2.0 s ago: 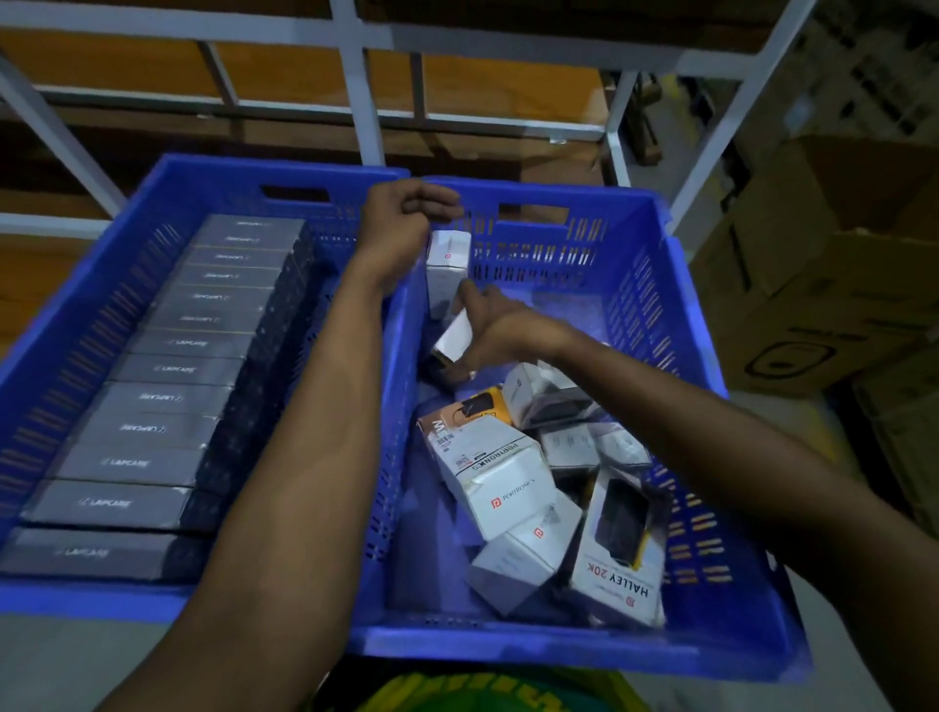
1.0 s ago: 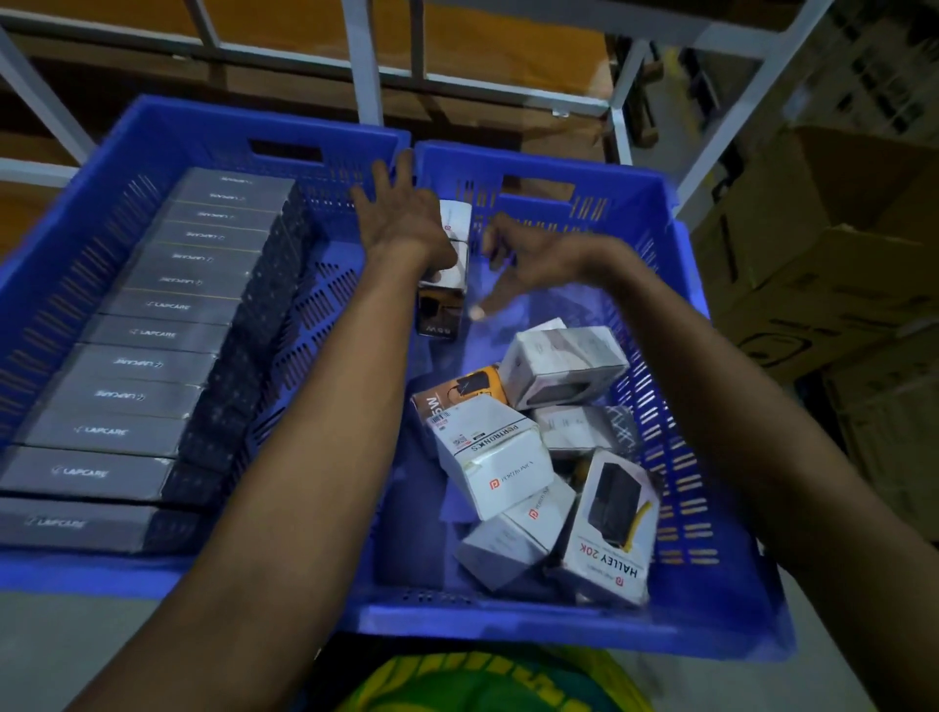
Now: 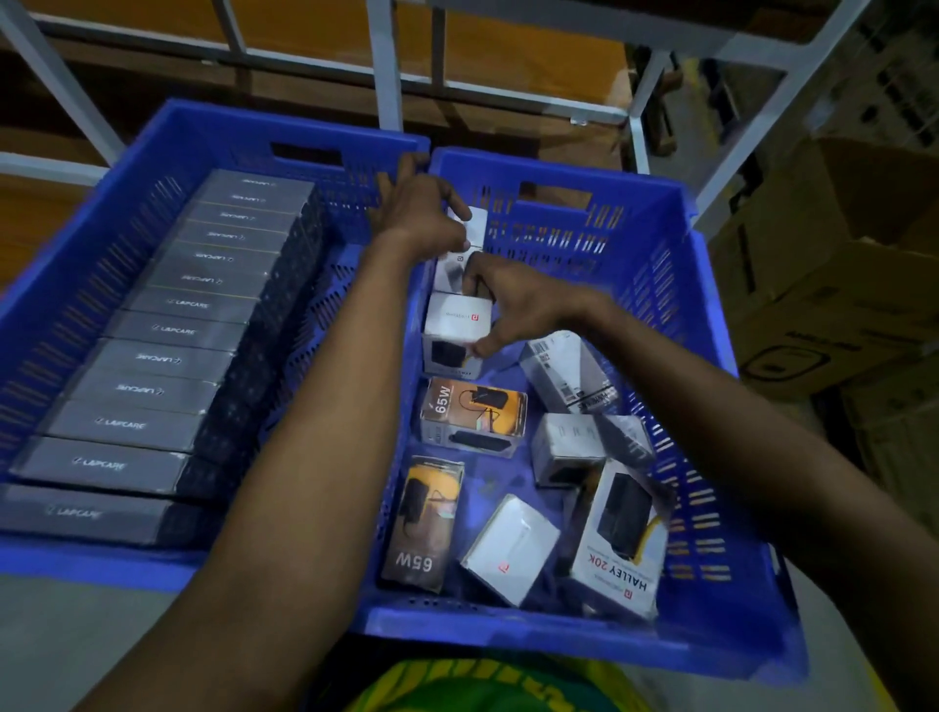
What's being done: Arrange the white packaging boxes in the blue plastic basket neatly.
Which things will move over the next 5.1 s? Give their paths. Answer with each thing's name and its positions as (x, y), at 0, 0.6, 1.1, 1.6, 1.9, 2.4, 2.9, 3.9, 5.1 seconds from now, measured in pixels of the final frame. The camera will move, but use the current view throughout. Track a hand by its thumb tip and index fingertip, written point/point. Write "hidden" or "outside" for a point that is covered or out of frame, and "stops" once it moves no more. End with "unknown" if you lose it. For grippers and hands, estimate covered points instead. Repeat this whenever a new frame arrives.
white and orange 65W box: (472, 415) (472, 415) (472, 415) (472, 415) (472, 415) (472, 415) (451, 368) (437, 384) (453, 376)
left hand: (466, 251)/(469, 223) (469, 256)/(467, 224) (459, 266)/(464, 234) (434, 302)/(446, 223) (431, 299)/(458, 229) (432, 298)/(452, 229) (430, 277)/(451, 219) (448, 340)/(465, 243) (428, 361)/(463, 270)
right hand: (478, 355)/(476, 301) (471, 388)/(473, 326) (472, 373)/(474, 331) (519, 229)/(511, 239) (499, 221)/(455, 251) (494, 397)/(498, 349) (481, 391)/(482, 322) (444, 422)/(467, 329) (414, 499)/(437, 445)

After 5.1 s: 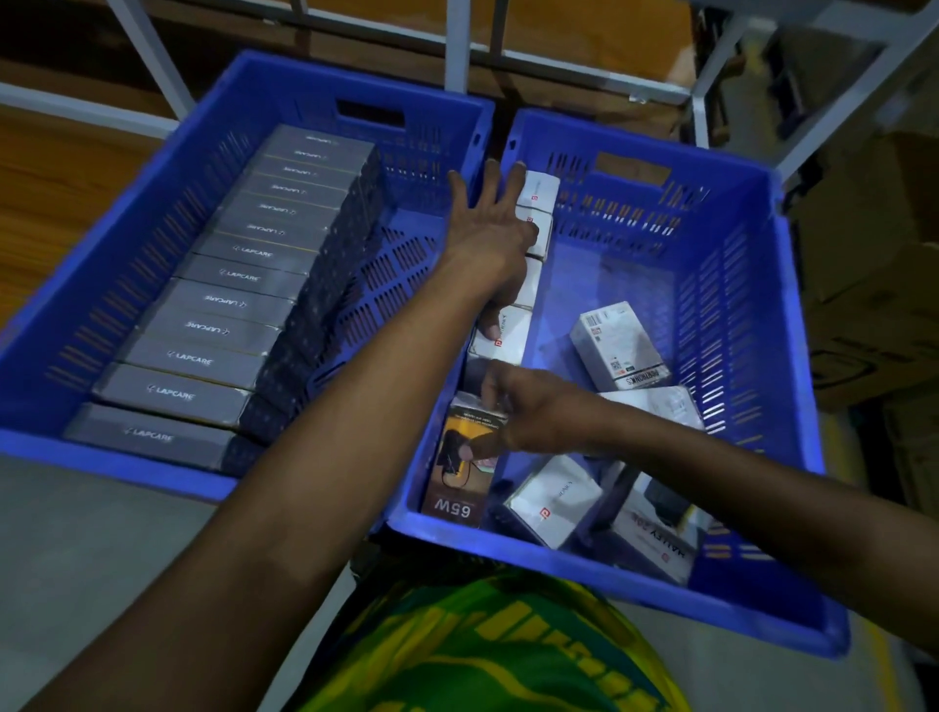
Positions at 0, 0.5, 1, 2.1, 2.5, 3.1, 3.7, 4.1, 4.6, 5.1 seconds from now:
white and orange 65W box: (465, 462) (479, 398) (485, 393) stops
white box with red logo: (552, 501) (552, 501) (555, 495) (463, 461) (463, 470) stops
white box with barcode: (619, 346) (619, 346) (619, 346) (619, 346) (619, 346) (613, 274) (593, 199) (589, 205) (601, 201) (601, 201)
left hand: (480, 324)/(520, 237) (479, 312)/(528, 243) (506, 313)/(536, 251) (490, 321)/(527, 265) (492, 342)/(523, 265) (526, 256)/(548, 240) (528, 254)/(548, 252) (549, 268)/(563, 239) (536, 280)/(544, 264) (535, 281)/(542, 264)
right hand: (462, 453)/(486, 405) (465, 445)/(502, 358) (505, 488)/(548, 391) (477, 427)/(531, 414) (575, 303)/(605, 311) (597, 297)/(629, 248) (581, 241)/(608, 162) (571, 253)/(602, 209) (599, 252)/(624, 212) (614, 438)/(607, 406)

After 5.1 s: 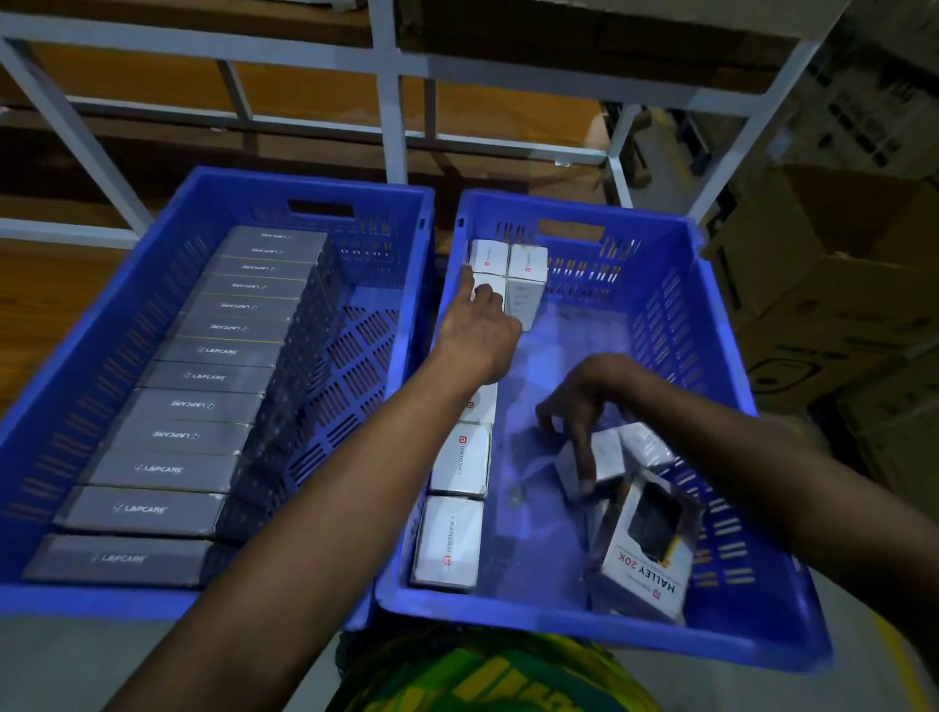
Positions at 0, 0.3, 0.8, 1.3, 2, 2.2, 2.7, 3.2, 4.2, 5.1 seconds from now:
white product box: (612, 458) (601, 439) (548, 323) (553, 285) (539, 323) (543, 309) stops
white Halley 20K box: (647, 545) (647, 545) (647, 545) (647, 545) (647, 545) (647, 545) (648, 539) (596, 329) (534, 355) (538, 346)
left hand: (493, 343)/(497, 326) (493, 346)/(498, 328) (584, 322)/(512, 251) (527, 302)/(529, 235) (525, 351)/(536, 290) (527, 348)/(550, 305) (604, 469)/(617, 441) (574, 364)/(554, 302) (513, 369)/(504, 326) (517, 400)/(520, 364)
right hand: (590, 482)/(580, 450) (572, 432)/(559, 397) (550, 291)/(565, 265) (547, 313)/(553, 244) (521, 347)/(535, 254) (543, 404)/(560, 328) (648, 545)/(593, 490) (565, 312)/(604, 295) (535, 376)/(532, 310) (606, 556)/(575, 513)

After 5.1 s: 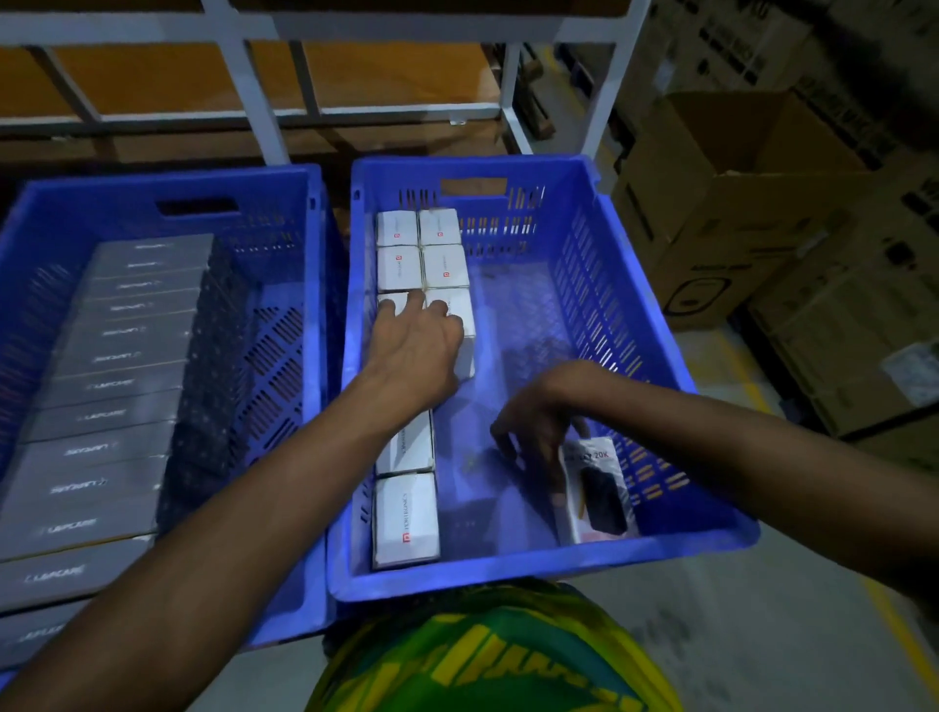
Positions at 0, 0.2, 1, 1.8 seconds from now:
white Halley 20K box: (596, 492) (596, 485) (461, 357) (458, 371)
left hand: (448, 366)/(445, 329) (443, 353)/(453, 331) (465, 397)/(447, 326) (446, 386)/(439, 356)
right hand: (561, 492)/(528, 460) (587, 487)/(552, 463) (472, 378)/(467, 326) (458, 398)/(473, 323)

